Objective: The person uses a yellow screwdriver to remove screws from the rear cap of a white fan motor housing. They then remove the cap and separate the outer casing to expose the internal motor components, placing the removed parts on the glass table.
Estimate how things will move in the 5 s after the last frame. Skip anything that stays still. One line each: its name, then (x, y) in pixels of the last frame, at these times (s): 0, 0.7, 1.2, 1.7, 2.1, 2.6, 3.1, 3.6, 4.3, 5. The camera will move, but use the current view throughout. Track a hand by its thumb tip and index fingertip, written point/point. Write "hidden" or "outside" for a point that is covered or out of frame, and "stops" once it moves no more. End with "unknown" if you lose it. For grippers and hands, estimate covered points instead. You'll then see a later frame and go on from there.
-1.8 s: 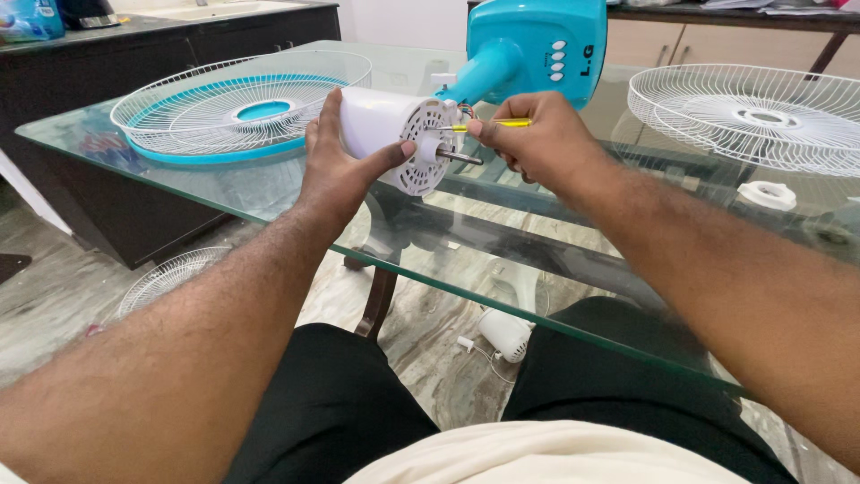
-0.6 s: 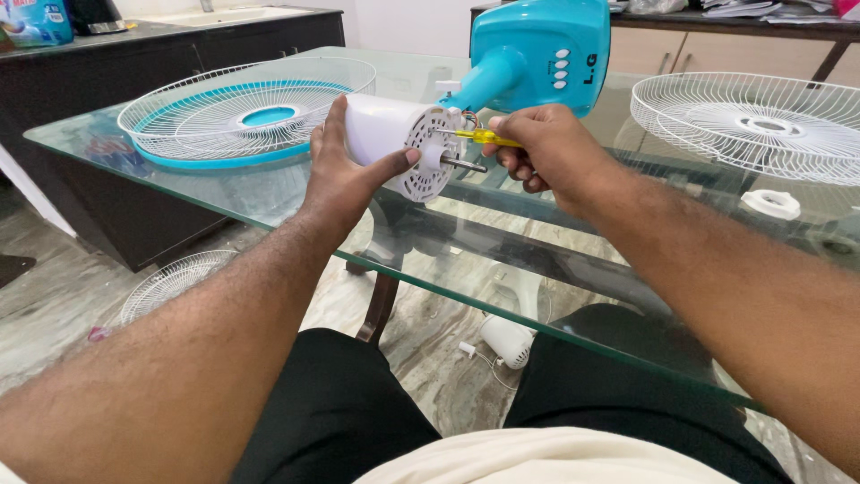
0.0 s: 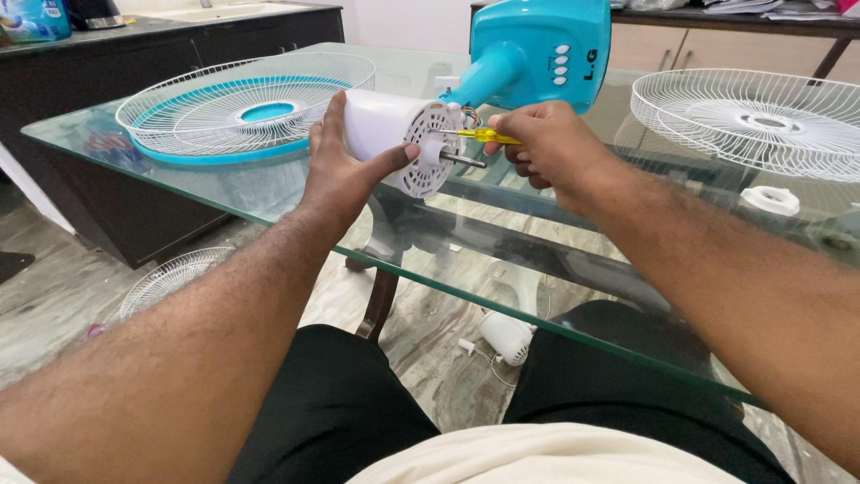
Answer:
right hand: (493, 120)/(491, 152) (483, 125)/(495, 143) (479, 133)/(493, 132) (490, 109)/(493, 159) (480, 125)/(494, 139) (477, 130)/(490, 154) (481, 115)/(490, 150) (472, 138)/(488, 132) (472, 127)/(492, 143) (496, 91)/(489, 135)

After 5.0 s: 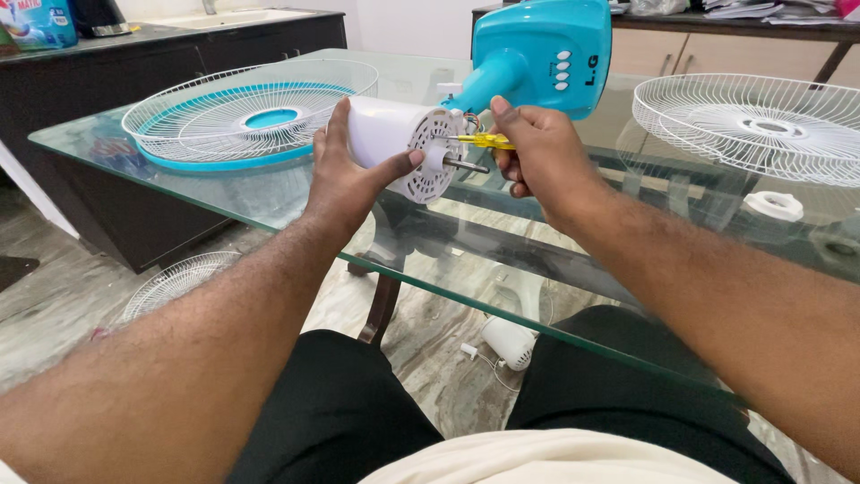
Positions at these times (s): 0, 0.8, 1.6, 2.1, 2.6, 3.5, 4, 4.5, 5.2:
right hand: (498, 99)/(491, 142) (479, 134)/(498, 136) (468, 142)/(484, 139) (502, 111)/(506, 132) (493, 117)/(498, 132) stops

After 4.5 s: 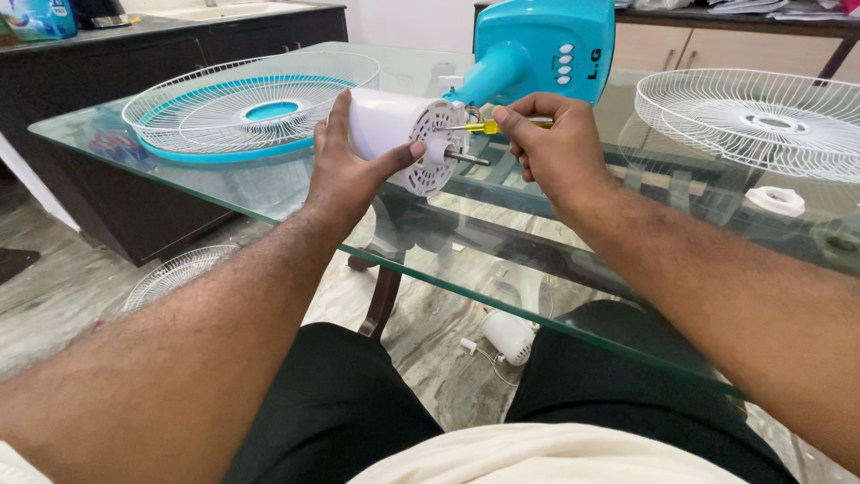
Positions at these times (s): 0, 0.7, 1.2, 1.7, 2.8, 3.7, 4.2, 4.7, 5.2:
right hand: (497, 111)/(500, 127) (496, 111)/(500, 129) (496, 112)/(499, 128) (506, 104)/(510, 156) (491, 128)/(497, 134) (479, 133)/(492, 126) (484, 131)/(496, 146) (483, 127)/(489, 131) (483, 127)/(486, 126)

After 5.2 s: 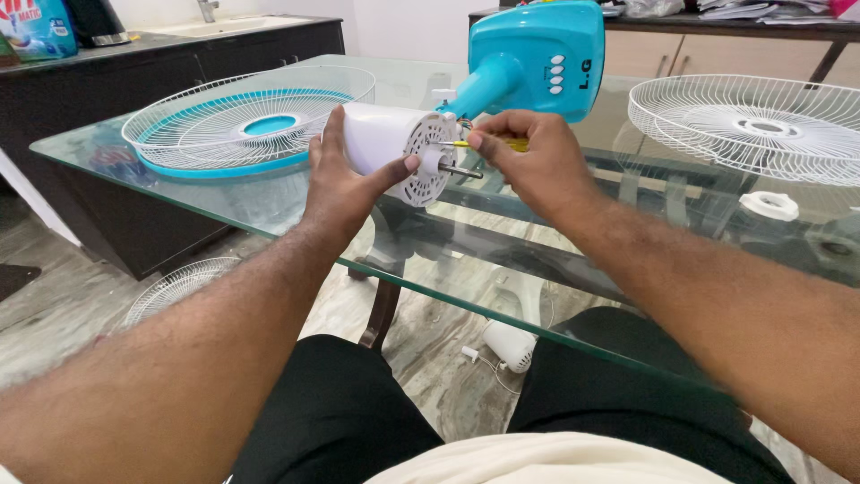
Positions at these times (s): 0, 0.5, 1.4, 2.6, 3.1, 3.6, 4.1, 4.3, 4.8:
right hand: (474, 140)/(477, 139) (472, 148)/(481, 140) (467, 148)/(482, 146) (475, 133)/(494, 141) (482, 115)/(504, 156) (469, 130)/(489, 135) (473, 132)/(486, 133) (484, 121)/(494, 149) (468, 127)/(480, 128)

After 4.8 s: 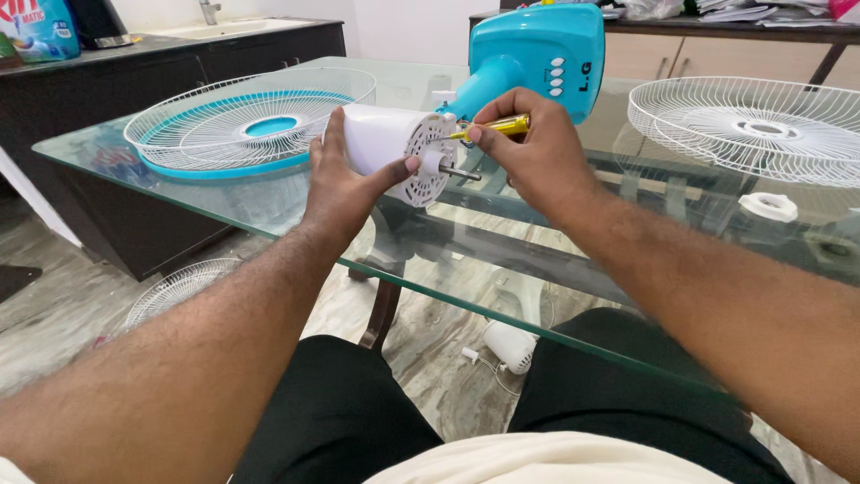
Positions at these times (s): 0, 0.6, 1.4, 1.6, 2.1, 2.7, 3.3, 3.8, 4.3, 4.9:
yellow screwdriver: (486, 129) (488, 131) (486, 136) (487, 127) (485, 134) (486, 133) (481, 143) (484, 154) stops
right hand: (469, 128)/(481, 129) (491, 123)/(493, 128) (491, 116)/(498, 149) (473, 125)/(486, 122) (483, 118)/(491, 130) (471, 137)/(485, 126) (482, 128)/(491, 145) (478, 166)/(492, 149) (472, 159)/(486, 154) (471, 156)/(484, 163)

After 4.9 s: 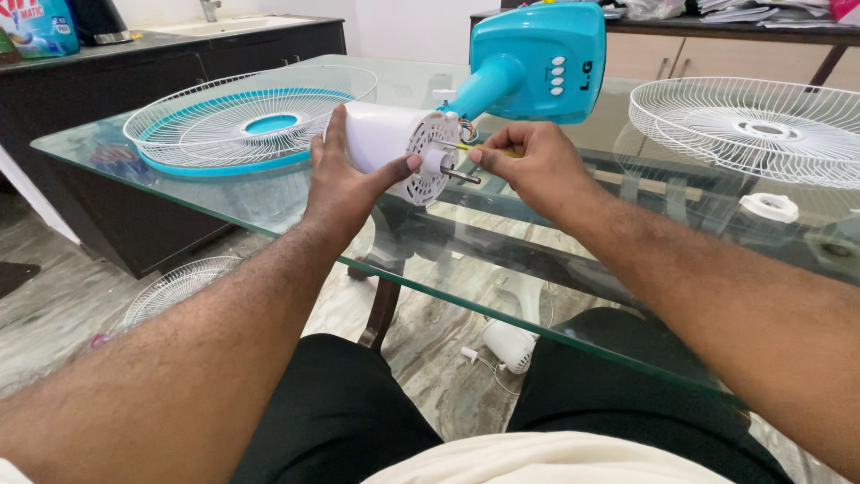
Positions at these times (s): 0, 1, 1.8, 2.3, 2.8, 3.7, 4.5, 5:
yellow screwdriver: (484, 149) (481, 151) (482, 152) (476, 151) (464, 118) (458, 126) (456, 123) (502, 92)
right hand: (472, 154)/(485, 162) (478, 128)/(484, 166) (465, 163)/(480, 150) (477, 157)/(476, 159) (443, 134)/(445, 139) (432, 141)/(436, 145) (435, 137)/(432, 143) (477, 99)/(484, 108)

